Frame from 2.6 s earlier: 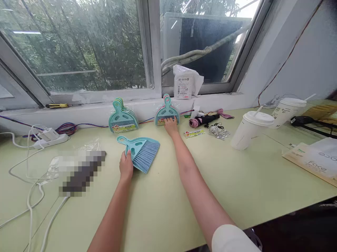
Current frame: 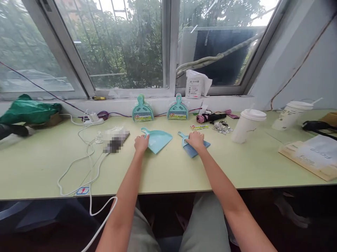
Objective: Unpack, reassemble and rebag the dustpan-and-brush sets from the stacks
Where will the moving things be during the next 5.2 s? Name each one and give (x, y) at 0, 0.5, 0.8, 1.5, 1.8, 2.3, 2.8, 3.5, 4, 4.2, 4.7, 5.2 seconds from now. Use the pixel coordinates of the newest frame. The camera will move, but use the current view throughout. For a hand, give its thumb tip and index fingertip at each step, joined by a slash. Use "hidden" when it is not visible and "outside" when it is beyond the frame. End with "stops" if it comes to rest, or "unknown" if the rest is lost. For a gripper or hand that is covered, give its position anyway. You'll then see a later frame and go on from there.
teal dustpan: (157, 140) (166, 143) (179, 143) (177, 140) (180, 147) (171, 136) (158, 131) (158, 132) (161, 130) (160, 130) (163, 130) (164, 132)
teal brush with blue bristles: (193, 145) (185, 143) (179, 142) (178, 140) (181, 149) (173, 137) (160, 133) (160, 133) (162, 130) (162, 130) (164, 130) (165, 132)
colorful paper label: (199, 127) (199, 127) (199, 127) (199, 127) (199, 127) (199, 127) (190, 129) (180, 129) (166, 131) (165, 133) stops
left hand: (147, 134)/(145, 136) (155, 138)/(156, 141) (168, 144)/(169, 140) (163, 143)/(167, 143) (162, 142)/(168, 142) (169, 139)/(167, 134) (156, 134)/(153, 131) (157, 134)/(154, 132) (161, 134)/(158, 132) stops
right hand: (186, 138)/(189, 137) (179, 138)/(180, 137) (174, 140)/(174, 140) (173, 141)/(173, 140) (173, 146)/(174, 143) (187, 128)/(186, 125) (185, 132)/(187, 129) (183, 132)/(181, 133) (162, 141)/(159, 141) (168, 136)/(163, 133) (171, 133)/(172, 132) (171, 133)/(172, 133)

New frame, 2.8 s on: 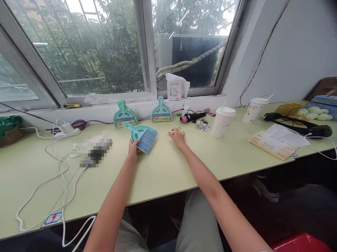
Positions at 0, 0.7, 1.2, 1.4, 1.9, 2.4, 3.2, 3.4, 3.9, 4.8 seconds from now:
teal dustpan: (143, 137) (143, 137) (145, 135) (145, 135) (148, 135) (148, 136) (150, 136) (151, 136) (156, 134) (159, 136)
teal brush with blue bristles: (145, 138) (145, 138) (147, 134) (146, 135) (149, 135) (149, 136) (151, 136) (151, 136) (157, 134) (160, 136)
colorful paper label: (175, 131) (165, 132) (150, 135) (150, 138) (152, 138) (153, 139) (155, 139) (156, 138) (160, 136) (164, 136)
clear plastic bag: (90, 145) (90, 145) (90, 145) (90, 145) (90, 145) (90, 145) (90, 145) (90, 145) (102, 141) (129, 143)
left hand: (140, 139)/(138, 137) (141, 139)/(139, 137) (146, 140)/(143, 137) (146, 141)/(142, 136) (148, 141)/(144, 136) (148, 141)/(144, 136) (150, 141)/(146, 136) (141, 135)/(144, 135) (121, 145)/(123, 144) (139, 146)/(140, 143)
right hand: (170, 134)/(172, 131) (168, 134)/(166, 135) (147, 146)/(144, 146) (152, 141)/(147, 138) (156, 137)/(157, 135) (156, 137)/(157, 137) (155, 140)/(158, 137) (156, 139)/(159, 136) (161, 138)/(163, 134) (166, 137)/(166, 134)

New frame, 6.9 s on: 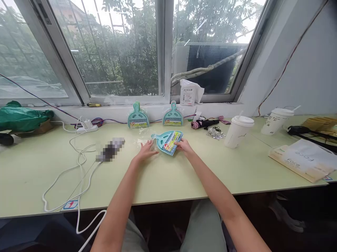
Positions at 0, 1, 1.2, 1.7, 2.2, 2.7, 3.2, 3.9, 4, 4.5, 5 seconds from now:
teal dustpan: (168, 141) (163, 137) (163, 135) (163, 134) (165, 134) (166, 133) (156, 137) (164, 142) (165, 139) (164, 133) (147, 126)
teal brush with blue bristles: (169, 141) (164, 137) (163, 135) (163, 134) (166, 134) (167, 133) (156, 137) (165, 141) (166, 138) (164, 133) (147, 126)
colorful paper label: (172, 141) (167, 140) (167, 139) (167, 140) (169, 141) (170, 138) (158, 141) (165, 148) (167, 145) (164, 142) (147, 132)
clear plastic bag: (147, 142) (151, 134) (159, 135) (161, 135) (165, 137) (166, 135) (156, 139) (164, 144) (165, 140) (164, 135) (147, 127)
left hand: (159, 152)/(156, 141) (156, 139)/(150, 130) (148, 135)/(149, 133) (162, 140)/(160, 136) (164, 143)/(160, 135) (165, 143)/(164, 137) (151, 142)/(152, 138) (160, 145)/(156, 140) (158, 140)/(150, 135) (154, 142)/(153, 142) (138, 132)/(136, 130)
right hand: (174, 143)/(175, 140) (168, 142)/(169, 140) (169, 140)/(170, 138) (168, 140)/(170, 138) (174, 135)/(174, 136) (174, 135)/(175, 135) (176, 141)/(173, 131) (173, 143)/(173, 138) (174, 141)/(175, 138) (173, 140)/(176, 136) (156, 130)/(157, 127)

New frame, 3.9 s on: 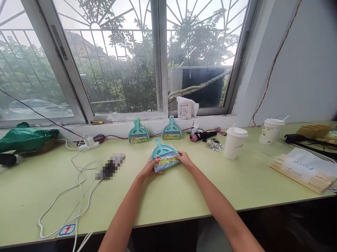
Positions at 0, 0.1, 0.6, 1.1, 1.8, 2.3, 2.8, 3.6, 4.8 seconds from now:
teal dustpan: (164, 155) (165, 153) (164, 147) (147, 140) (139, 135) stops
teal brush with blue bristles: (165, 155) (166, 152) (164, 147) (147, 140) (139, 135) stops
colorful paper label: (166, 162) (167, 158) (164, 156) (147, 146) (139, 140) stops
clear plastic bag: (164, 157) (165, 154) (164, 149) (148, 141) (139, 136) stops
black smartphone: (111, 167) (111, 167) (111, 167) (111, 167) (111, 167) (111, 167) (112, 167) (130, 216) (135, 221)
left hand: (160, 159)/(156, 154) (158, 154)/(150, 149) (155, 156)/(153, 157) (139, 147)/(137, 145) (132, 143)/(126, 139) (135, 156)/(133, 147) (116, 174)/(98, 168) (134, 235)/(110, 226) (140, 242)/(120, 239)
right hand: (173, 156)/(173, 151) (174, 155)/(175, 151) (173, 153)/(176, 149) (156, 144)/(157, 141) (145, 140)/(150, 131) (139, 153)/(135, 149) (112, 171)/(111, 168) (160, 180)/(150, 175) (154, 196)/(140, 199)

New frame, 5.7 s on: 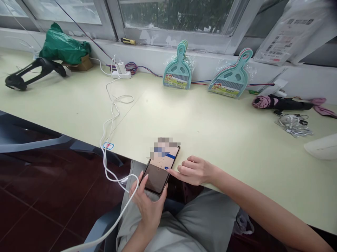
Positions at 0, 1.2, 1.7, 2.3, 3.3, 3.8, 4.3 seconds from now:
black smartphone: (161, 167) (145, 129) (136, 108) stops
teal dustpan: (231, 78) (231, 78) (231, 78) (228, 78) (198, 103) (210, 107) (220, 107)
teal brush with blue bristles: (231, 79) (231, 79) (231, 79) (227, 79) (199, 103) (211, 108) (222, 107)
colorful paper label: (226, 90) (226, 90) (226, 90) (220, 89) (198, 110) (209, 112) (218, 111)
clear plastic bag: (231, 79) (231, 79) (231, 79) (225, 81) (194, 107) (201, 110) (156, 84)
left hand: (162, 183)/(145, 175) (145, 134)/(128, 117) (176, 101)/(176, 95) (179, 101)/(182, 102) (192, 105)/(190, 101) (193, 104)/(196, 107) (150, 87)/(141, 85)
right hand: (176, 173)/(171, 174) (224, 128)/(219, 108) (237, 101)/(241, 95) (244, 89)/(243, 86) (211, 113)/(206, 120) (218, 116)/(223, 113) (230, 115)/(233, 109)

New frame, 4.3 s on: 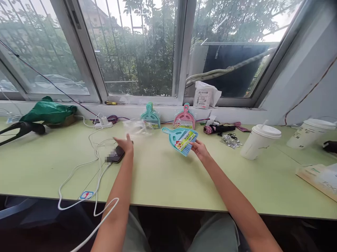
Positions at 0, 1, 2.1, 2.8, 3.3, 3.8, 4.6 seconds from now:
teal dustpan: (182, 139) (168, 143) (179, 158) (163, 150) stops
teal brush with blue bristles: (183, 139) (170, 143) (178, 158) (193, 154) (196, 155) stops
colorful paper label: (185, 141) (173, 150) (211, 138) stops
clear plastic bag: (136, 129) (126, 131) stops
left hand: (131, 133)/(123, 132) (161, 138)/(161, 140) (176, 144)/(178, 147) (154, 141)/(153, 142) (144, 137)/(146, 137) unknown
right hand: (189, 143)/(190, 139) (189, 144)/(187, 146) (177, 147)/(179, 149) (196, 144)/(196, 145) (219, 131)/(216, 131) (224, 136)/(223, 132) (220, 134)/(222, 135)

